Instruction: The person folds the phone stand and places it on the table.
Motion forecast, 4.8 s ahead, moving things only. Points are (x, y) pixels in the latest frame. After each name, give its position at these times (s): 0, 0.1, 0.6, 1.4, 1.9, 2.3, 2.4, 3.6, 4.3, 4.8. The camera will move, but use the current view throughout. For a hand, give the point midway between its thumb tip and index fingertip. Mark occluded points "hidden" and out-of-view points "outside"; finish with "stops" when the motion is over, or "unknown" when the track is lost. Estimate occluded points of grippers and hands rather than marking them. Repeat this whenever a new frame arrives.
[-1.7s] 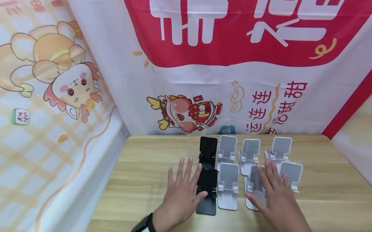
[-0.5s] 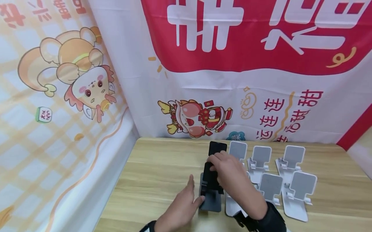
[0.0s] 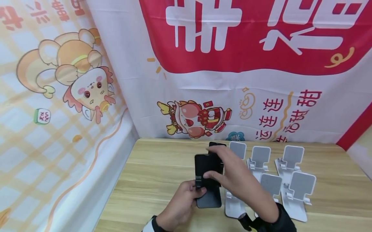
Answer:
black folding phone stand: (208, 181) (207, 179) (211, 180) (211, 179) (207, 178) (199, 169) (198, 168) (201, 176) stops
left hand: (205, 185) (205, 185) (207, 185) (207, 181) (204, 177) (196, 170) (193, 169) (193, 173) (194, 176) (193, 171)
right hand: (202, 162) (202, 161) (205, 164) (210, 155) (206, 163) (198, 173) (196, 174) (204, 163) (204, 168) (205, 168)

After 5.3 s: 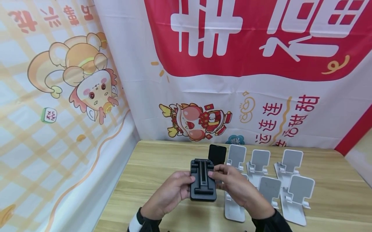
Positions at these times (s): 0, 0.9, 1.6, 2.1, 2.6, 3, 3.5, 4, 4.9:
black folding phone stand: (203, 180) (202, 174) (175, 170) (151, 165) (146, 169) (146, 170) (143, 172) stops
white folding phone stand: (235, 203) (235, 203) (235, 203) (235, 203) (235, 203) (236, 195) (238, 192) (224, 192) (219, 181)
left hand: (195, 174) (198, 177) (172, 173) (148, 168) (143, 173) (144, 176) (171, 159) (212, 194) (209, 188)
right hand: (205, 171) (204, 171) (216, 165) (230, 176) (231, 177) (231, 177) (232, 172) (221, 169) (213, 167)

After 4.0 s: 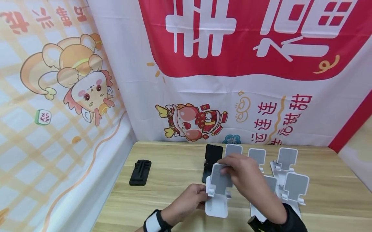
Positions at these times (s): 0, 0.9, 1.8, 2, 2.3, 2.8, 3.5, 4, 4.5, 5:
white folding phone stand: (219, 189) (213, 179) (212, 180) (211, 182) (210, 184) (199, 175) (196, 171) (202, 174) stops
left hand: (209, 193) (206, 188) (206, 187) (204, 187) (203, 188) (194, 174) (191, 170) (194, 172) stops
right hand: (217, 168) (209, 166) (208, 161) (208, 160) (209, 164) (199, 179) (200, 175) (206, 170) stops

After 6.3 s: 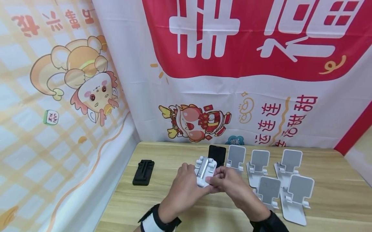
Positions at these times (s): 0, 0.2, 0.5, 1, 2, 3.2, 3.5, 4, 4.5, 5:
white folding phone stand: (205, 171) (203, 170) (181, 167) (170, 167) (168, 169) (165, 173) stops
white folding phone stand: (267, 196) (267, 196) (267, 196) (267, 196) (263, 198) (230, 190) (229, 188) (224, 181) stops
left hand: (203, 177) (198, 176) (179, 173) (169, 173) (167, 176) (219, 192) (217, 190) (213, 185) stops
right hand: (206, 177) (207, 175) (227, 168) (259, 175) (260, 178) (228, 164) (225, 162) (223, 166) (222, 166) (223, 162)

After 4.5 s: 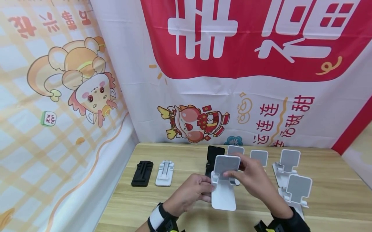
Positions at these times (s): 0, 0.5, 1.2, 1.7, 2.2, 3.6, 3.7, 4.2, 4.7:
white folding phone stand: (224, 181) (224, 181) (217, 184) (210, 173) (209, 173) (213, 180) (213, 180) (210, 174) (197, 172)
left hand: (213, 185) (213, 185) (208, 183) (201, 171) (199, 171) (203, 174) (202, 174) (207, 175) (194, 175)
right hand: (221, 166) (222, 162) (219, 170) (207, 188) (216, 164) (217, 172) (216, 172) (214, 173) (227, 173)

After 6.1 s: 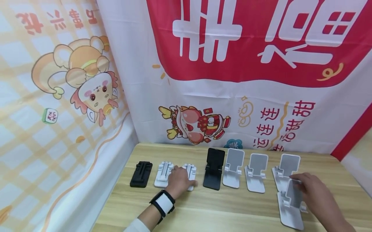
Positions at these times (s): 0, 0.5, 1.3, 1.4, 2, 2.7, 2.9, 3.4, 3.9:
white folding phone stand: (292, 203) (286, 203) (242, 192) (241, 189) (236, 185) (236, 184) (233, 186) (230, 187) (219, 179)
left hand: (188, 179) (200, 167) (226, 193) (226, 192) (222, 188) (221, 188) (220, 189) (217, 186) (208, 176)
right hand: (291, 183) (284, 180) (241, 166) (238, 162) (233, 168) (232, 165) (233, 163) (227, 175) (214, 193)

